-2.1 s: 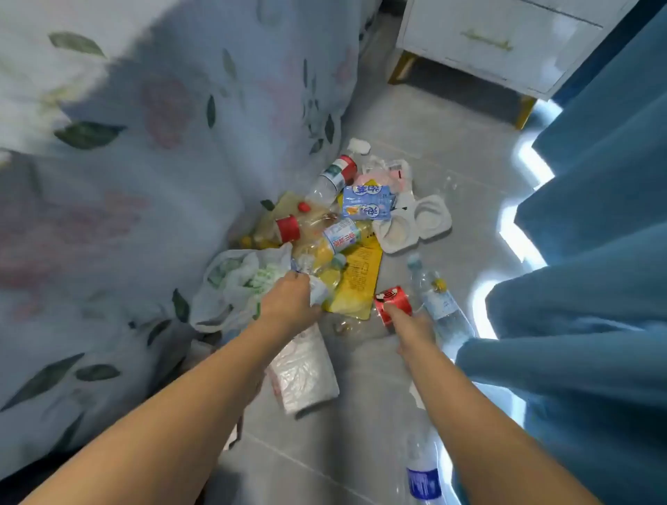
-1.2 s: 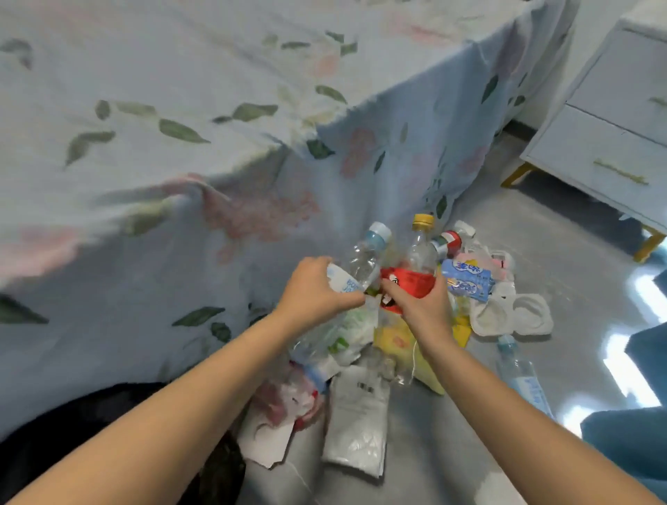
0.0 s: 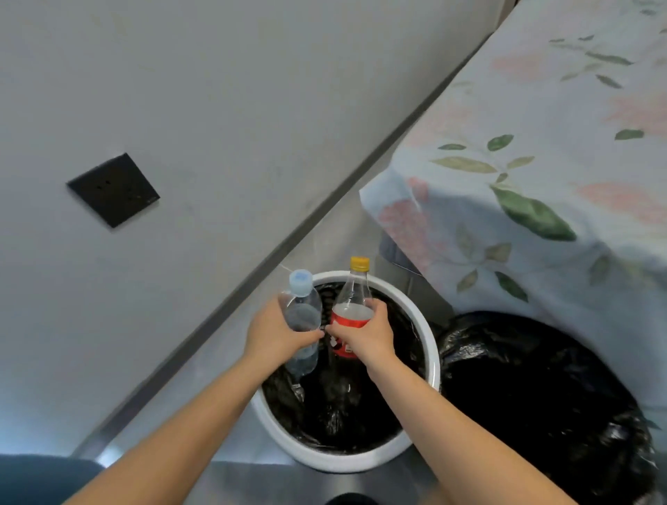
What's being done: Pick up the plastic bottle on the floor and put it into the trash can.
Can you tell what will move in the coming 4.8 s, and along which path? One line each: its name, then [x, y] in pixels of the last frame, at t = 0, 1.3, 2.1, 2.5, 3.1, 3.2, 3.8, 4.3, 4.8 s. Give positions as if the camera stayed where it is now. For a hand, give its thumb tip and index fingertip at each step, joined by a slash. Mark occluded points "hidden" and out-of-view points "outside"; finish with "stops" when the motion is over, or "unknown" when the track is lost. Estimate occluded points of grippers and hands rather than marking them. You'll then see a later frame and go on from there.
clear bottle with pale blue cap: [302, 325] hidden hidden hidden hidden hidden [326, 336] stops
cola bottle with red label and yellow cap: [352, 321] hidden hidden hidden hidden hidden [359, 338] stops
bottle with colorful blue label and red lettering: outside outside outside outside outside outside [301, 270] [333, 326] hidden
clear bottle with pale blue cap and label: outside outside outside outside outside outside [372, 278] [365, 352] [355, 388]
left hand: [325, 333]/[300, 304] outside outside outside outside outside [325, 292]/[304, 271] [356, 315]/[321, 290] outside/[660, 332]
right hand: [325, 327]/[360, 299] outside outside outside outside outside [342, 286]/[375, 267] [351, 318]/[397, 305] outside

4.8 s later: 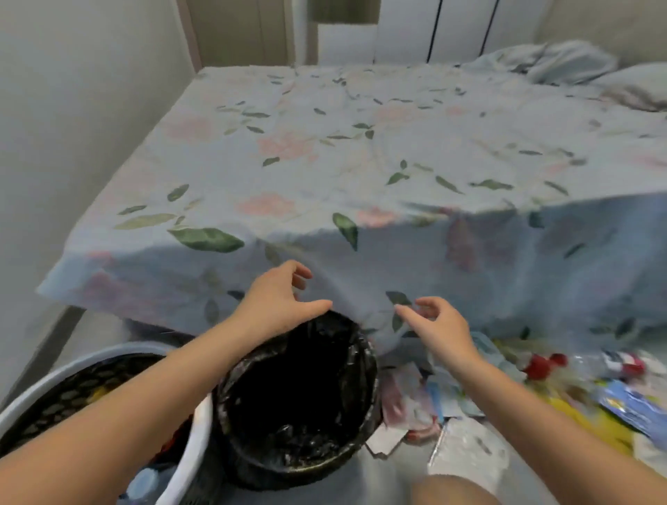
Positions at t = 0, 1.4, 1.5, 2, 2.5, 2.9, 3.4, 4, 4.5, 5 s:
cola bottle with yellow cap and brown residue: [538, 368] [533, 373] [528, 372] [535, 356] [474, 341] [23, 406] [55, 467] [80, 492] stops
water bottle with red cap and red-white label: [602, 364] [602, 364] [589, 360] [594, 349] [538, 287] [208, 281] [145, 404] [160, 406] stops
left hand: [332, 301]/[310, 277] [530, 385]/[532, 366] [527, 385]/[529, 365] [536, 370]/[536, 348] [497, 337]/[495, 309] [34, 443]/[39, 357] [25, 475]/[39, 443] [161, 365]/[149, 346] [474, 362]/[478, 339] [523, 398]/[526, 383]
right hand: [395, 307]/[411, 304] [638, 401]/[637, 373] [618, 376]/[607, 345] [593, 356]/[607, 331] [532, 284]/[544, 265] [177, 282]/[203, 236] [114, 420]/[133, 349] [252, 333]/[260, 312] [624, 455]/[642, 439] outside

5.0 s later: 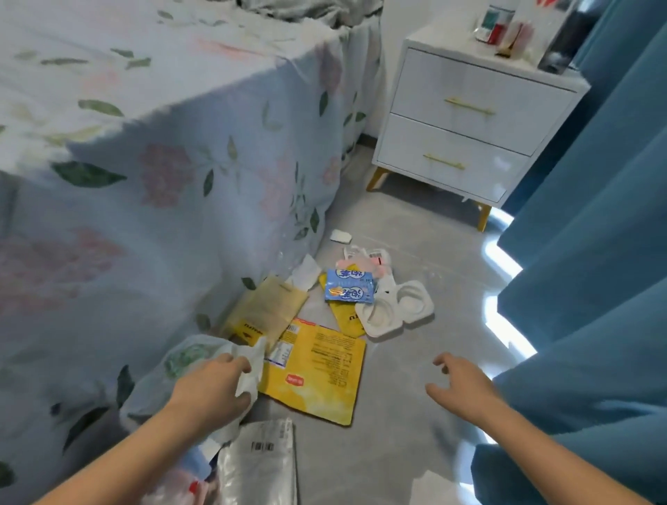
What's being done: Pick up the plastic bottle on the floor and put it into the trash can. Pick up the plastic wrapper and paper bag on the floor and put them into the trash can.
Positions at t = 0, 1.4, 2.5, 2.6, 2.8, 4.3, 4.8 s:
white plastic bag with green print: [188, 380] [174, 398] outside outside outside outside outside
flat white plastic package: [258, 463] outside outside outside outside outside outside
bunch of pink and white wrappers: [185, 481] [185, 481] [185, 481] [185, 481] [185, 481] outside outside
left hand: [254, 386]/[254, 360] [169, 369]/[171, 354] unknown
right hand: [424, 383]/[433, 361] [264, 500]/[266, 441] unknown

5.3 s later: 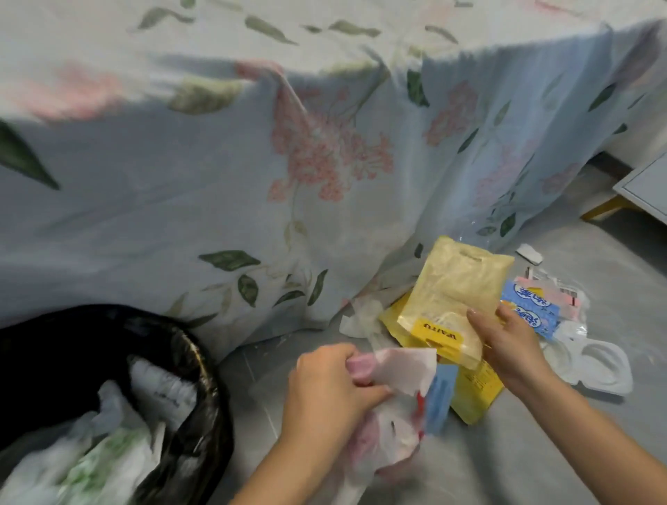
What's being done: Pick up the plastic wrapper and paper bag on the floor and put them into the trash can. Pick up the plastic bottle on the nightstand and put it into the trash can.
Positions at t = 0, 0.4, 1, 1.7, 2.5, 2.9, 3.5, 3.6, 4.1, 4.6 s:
bunch of pink and white wrappers: [388, 406] [47, 405] [8, 474] [52, 482] stops
tan pouch with yellow band: [454, 300] [359, 283] [113, 412] [139, 459] stops
left hand: [391, 385]/[345, 388] [97, 321]/outside [21, 466]/outside [114, 348]/[101, 316] unknown
right hand: [467, 311]/[465, 303] [391, 292]/[375, 282] [108, 405]/[147, 354] [134, 339]/[144, 335] unknown

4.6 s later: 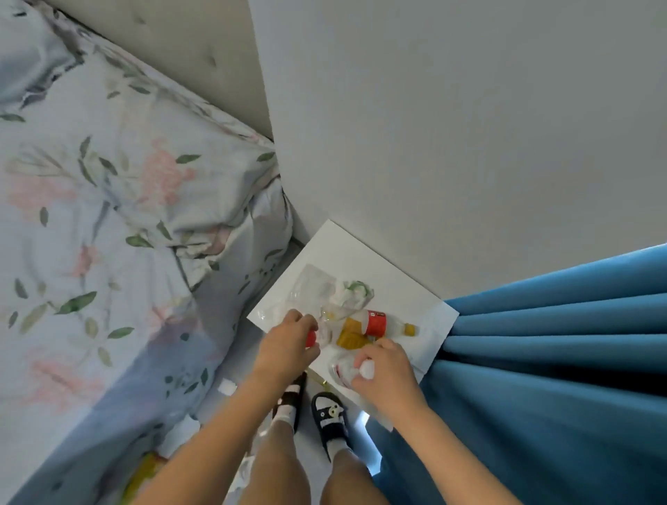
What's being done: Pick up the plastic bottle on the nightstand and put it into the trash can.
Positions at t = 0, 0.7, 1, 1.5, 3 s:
small water bottle with red cap: [315, 336] outside outside outside hidden
clear bottle with white cap: [352, 370] outside outside outside outside
left hand: [317, 340]/[314, 326] outside outside unknown
right hand: [352, 371]/[354, 365] outside outside unknown

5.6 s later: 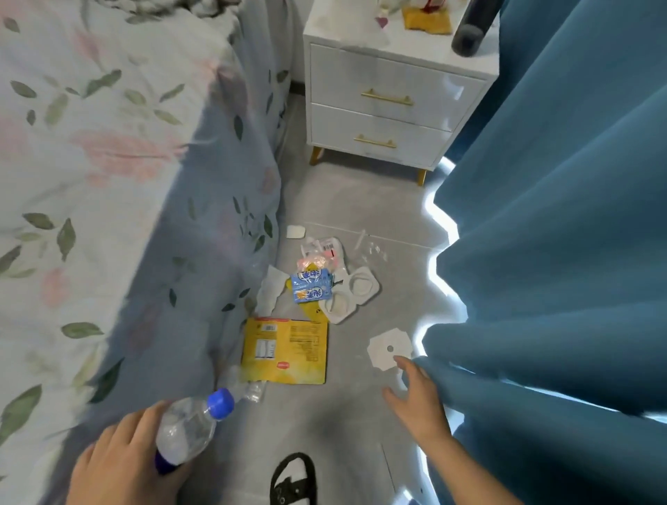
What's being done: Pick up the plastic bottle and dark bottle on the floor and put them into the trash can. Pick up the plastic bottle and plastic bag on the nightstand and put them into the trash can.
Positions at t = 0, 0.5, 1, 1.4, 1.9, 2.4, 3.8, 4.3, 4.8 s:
clear bottle with dark blue cap and label: hidden hidden hidden [224, 44] outside hidden outside hidden hidden
dark bottle with black cap: [475, 26] [475, 26] [415, 54] [330, 93] [83, 206] hidden outside hidden hidden

